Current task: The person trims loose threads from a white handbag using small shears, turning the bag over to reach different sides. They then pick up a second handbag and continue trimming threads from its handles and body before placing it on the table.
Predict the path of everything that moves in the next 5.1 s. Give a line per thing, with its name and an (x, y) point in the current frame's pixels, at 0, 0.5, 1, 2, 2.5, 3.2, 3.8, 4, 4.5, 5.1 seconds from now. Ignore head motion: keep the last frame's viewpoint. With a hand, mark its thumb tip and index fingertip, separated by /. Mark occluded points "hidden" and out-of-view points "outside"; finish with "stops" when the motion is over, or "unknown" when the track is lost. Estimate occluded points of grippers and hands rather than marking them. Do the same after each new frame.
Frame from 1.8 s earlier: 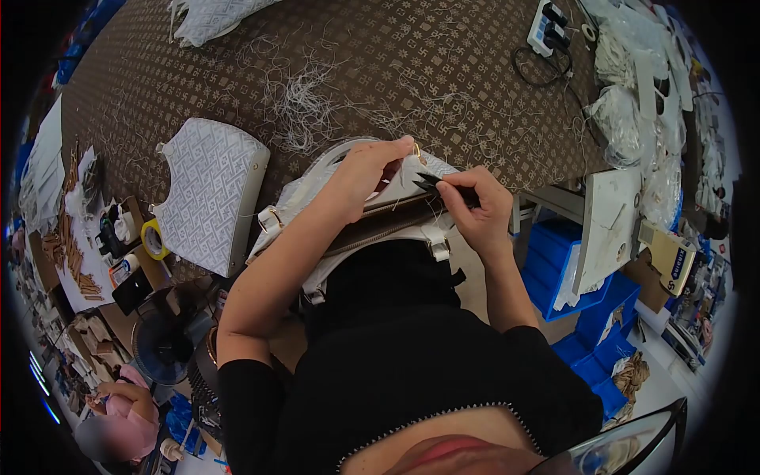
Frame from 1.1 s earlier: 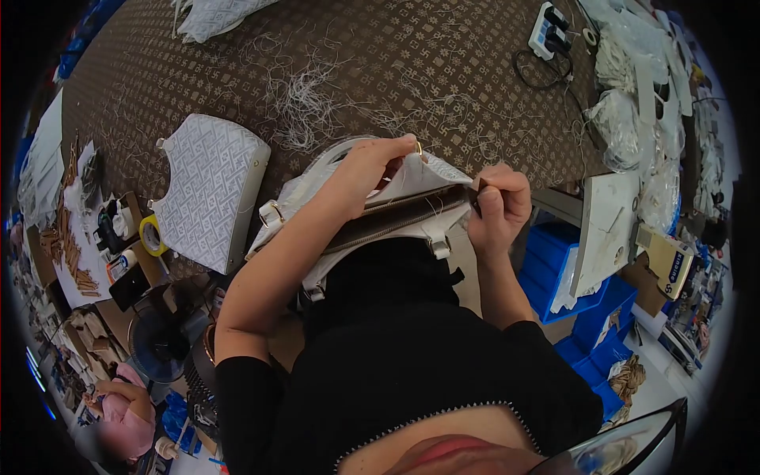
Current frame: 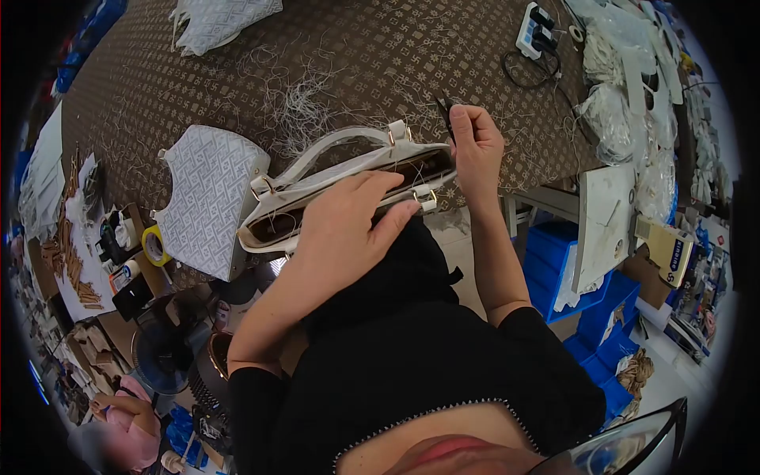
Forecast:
white patterned handbag: (344, 192) (351, 196) (352, 189) (344, 178) (343, 170) (343, 189) (346, 176) (344, 172) (342, 210) (324, 215)
small black thread shears: (448, 116) (445, 118) (432, 104) (423, 73) (405, 66) (449, 113) (440, 85) (437, 79) (474, 184) (458, 198)
left hand: (415, 209)/(397, 180) (428, 220)/(418, 177) (429, 195)/(415, 155) (280, 219)/(285, 194) (260, 199)/(276, 187) (264, 119)/(282, 117) (272, 178)/(217, 110) (281, 158)/(252, 123) (328, 304)/(294, 235) (323, 303)/(309, 294)
right hand: (458, 108)/(448, 116) (455, 109)/(447, 116) (445, 105)/(442, 109) (434, 68)/(432, 74) (417, 64)/(418, 66) (458, 105)/(453, 103) (450, 80)/(446, 79) (451, 74)/(448, 72) (478, 170)/(471, 162) (465, 183)/(455, 176)

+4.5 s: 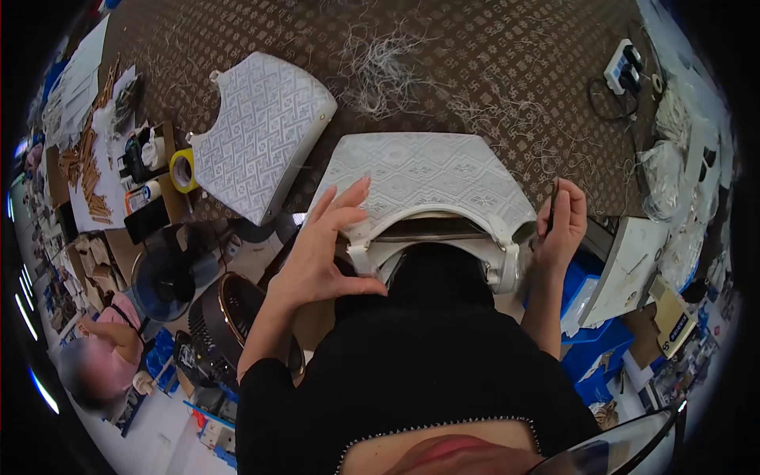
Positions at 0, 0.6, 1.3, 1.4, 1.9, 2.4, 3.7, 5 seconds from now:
white patterned handbag: (425, 190) (389, 183) (435, 183) (437, 182) (427, 161) (434, 154) (210, 146) (212, 131)
small black thread shears: (553, 204) (533, 211) (528, 217) (530, 215) (557, 119) (557, 129) (594, 137) (555, 111)
left hand: (383, 284)/(370, 203) (370, 279)/(364, 269) (367, 275)/(361, 264) (359, 287)/(350, 260) (351, 189)/(302, 111) (382, 172)/(307, 90) (262, 197)/(258, 181) (327, 21)/(331, 10)
right hand: (561, 193)/(557, 183) (544, 199)/(536, 189) (537, 201)/(530, 195) (537, 201)/(530, 194) (573, 111)/(563, 103) (570, 110)/(561, 105) (613, 128)/(602, 115) (571, 97)/(558, 92)

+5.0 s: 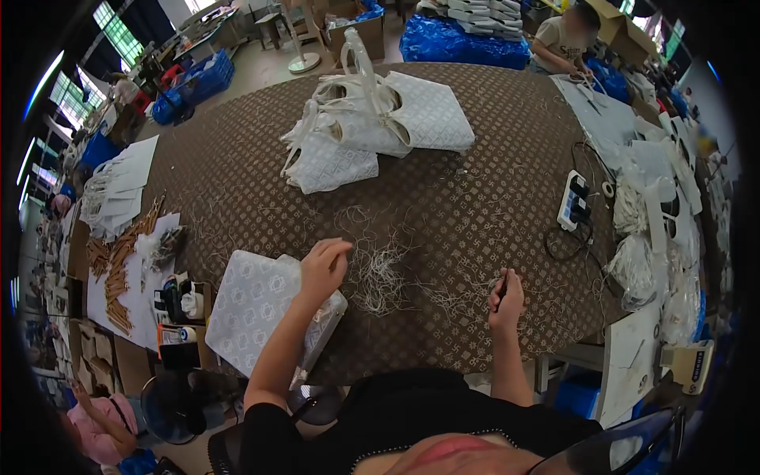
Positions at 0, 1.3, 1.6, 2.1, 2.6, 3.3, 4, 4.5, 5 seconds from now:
white patterned handbag: (362, 125) (426, 328) (413, 330) (410, 338) (418, 334) (425, 337) (432, 331) (425, 341) (417, 356)
small black thread shears: (502, 287) (570, 311) (517, 282) (497, 257) (501, 269) (507, 288) (523, 302) (515, 322) (497, 356)
left hand: (344, 254)/(346, 246) (357, 315)/(368, 307) (346, 331)/(355, 321) (346, 335)/(356, 325) (342, 335)/(351, 325) (358, 319)/(356, 294) (408, 389)/(433, 373) (463, 377)/(465, 380) (466, 391)/(469, 384)
right hand: (513, 272)/(503, 272) (565, 302)/(556, 291) (509, 279)/(497, 269) (489, 255)/(478, 247) (496, 265)/(478, 262) (498, 284)/(478, 281) (513, 290)/(496, 295) (502, 317)/(487, 323) (484, 353)/(470, 354)

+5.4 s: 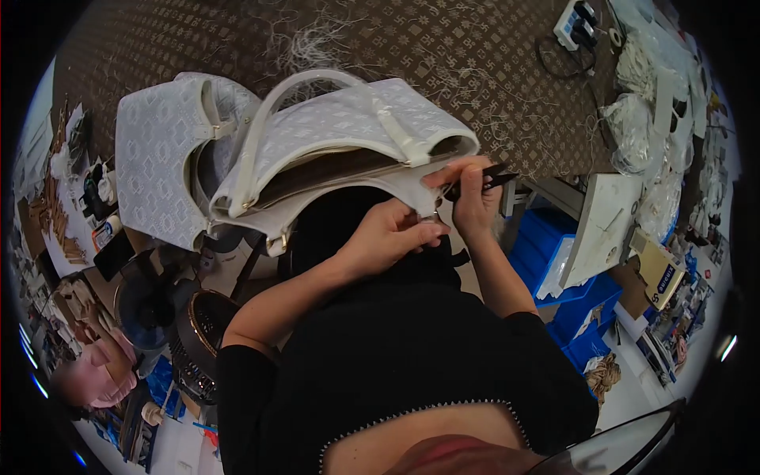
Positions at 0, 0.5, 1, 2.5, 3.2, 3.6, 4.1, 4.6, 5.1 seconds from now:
white patterned handbag: (344, 154) (355, 150) (355, 145) (307, 156) (310, 157) (312, 156) (314, 156) (316, 154) (297, 156)
small black thread shears: (493, 179) (517, 179) (553, 174) (346, 215) (344, 221) (345, 221) (347, 218) (345, 218) (346, 208)
left hand: (436, 229)/(437, 226) (318, 231)/(334, 227) (342, 236)/(351, 220) (326, 253)/(339, 260) (332, 255)/(341, 261) (333, 257)/(343, 258) (334, 257)/(339, 266) (331, 257)/(343, 256) (327, 249)/(334, 262)
right hand: (475, 169)/(453, 165) (505, 163)/(484, 161) (542, 156)/(523, 144) (347, 209)/(370, 213) (347, 216)/(366, 213) (349, 217)/(367, 212) (347, 212)/(363, 218) (342, 214)/(361, 220) (339, 205)/(361, 206)

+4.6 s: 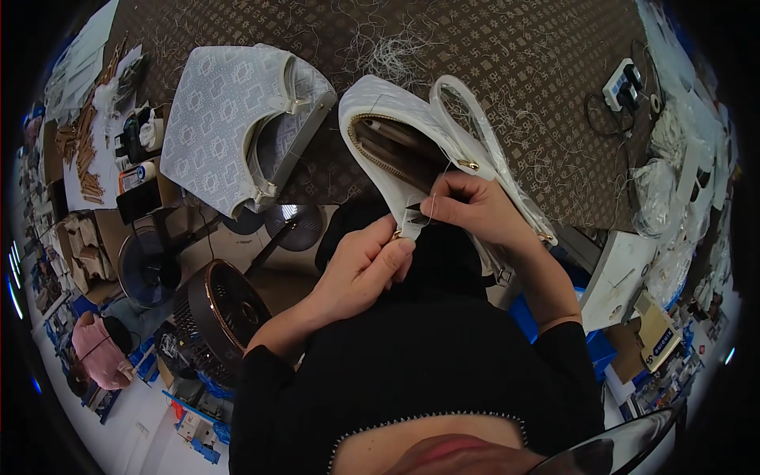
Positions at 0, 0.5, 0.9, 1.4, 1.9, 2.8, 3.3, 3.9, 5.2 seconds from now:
white patterned handbag: (413, 148) (401, 144) (400, 146) (401, 146) (404, 154) (401, 154) (395, 156) (417, 178) (458, 190)
small black thread shears: (420, 213) (422, 204) (440, 192) (478, 189) (486, 194) (502, 206) hidden hidden (433, 200)
left hand: (407, 243)/(412, 247) (405, 234)/(404, 250) (405, 232)/(398, 250) (400, 228)/(398, 244) (387, 217)/(396, 228) (388, 222)/(391, 230) (343, 191)/(328, 200) (375, 111)/(391, 141) (394, 158)/(419, 177)
right hand: (421, 208)/(432, 218) (418, 200)/(434, 206) (426, 178)/(438, 199) (456, 167)/(456, 190) (485, 185)/(471, 194) (461, 201)/(461, 199) (504, 141)/(503, 128) (526, 188)/(519, 162) (432, 214)/(438, 186)

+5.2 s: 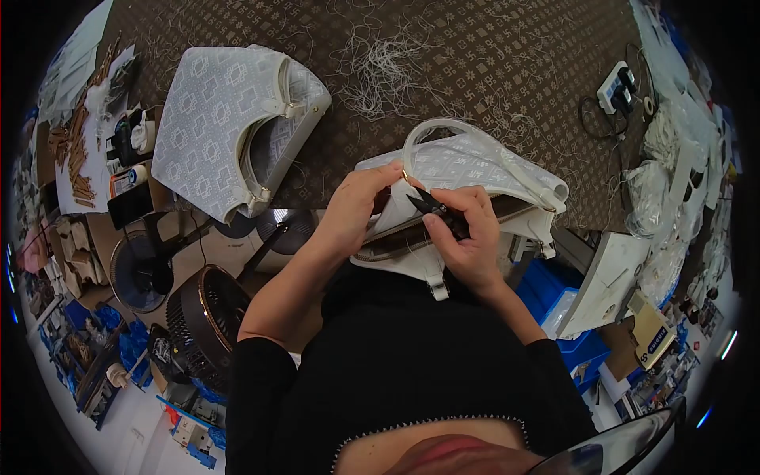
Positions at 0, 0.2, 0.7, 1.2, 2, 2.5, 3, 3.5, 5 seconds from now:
white patterned handbag: (457, 196) (456, 195) (454, 197) (451, 204) (462, 189) (476, 191) (466, 207) stops
small black thread shears: (432, 207) (431, 206) (421, 205) (495, 207) (552, 173) (564, 161) (509, 188) (504, 185) (501, 189)
left hand: (392, 163)/(417, 183) (394, 165)/(417, 188) (396, 174)/(418, 196) (396, 169)/(422, 187) (420, 158)/(412, 144) (520, 132)/(505, 148) (492, 133)/(500, 168) (487, 130)/(499, 166) (484, 136)/(495, 170)
right hand: (431, 220)/(437, 193) (430, 219)/(436, 191) (426, 214)/(432, 204) (499, 202)/(497, 199) (534, 166)/(536, 152) (576, 160)/(560, 162) (518, 194)/(523, 192) stops

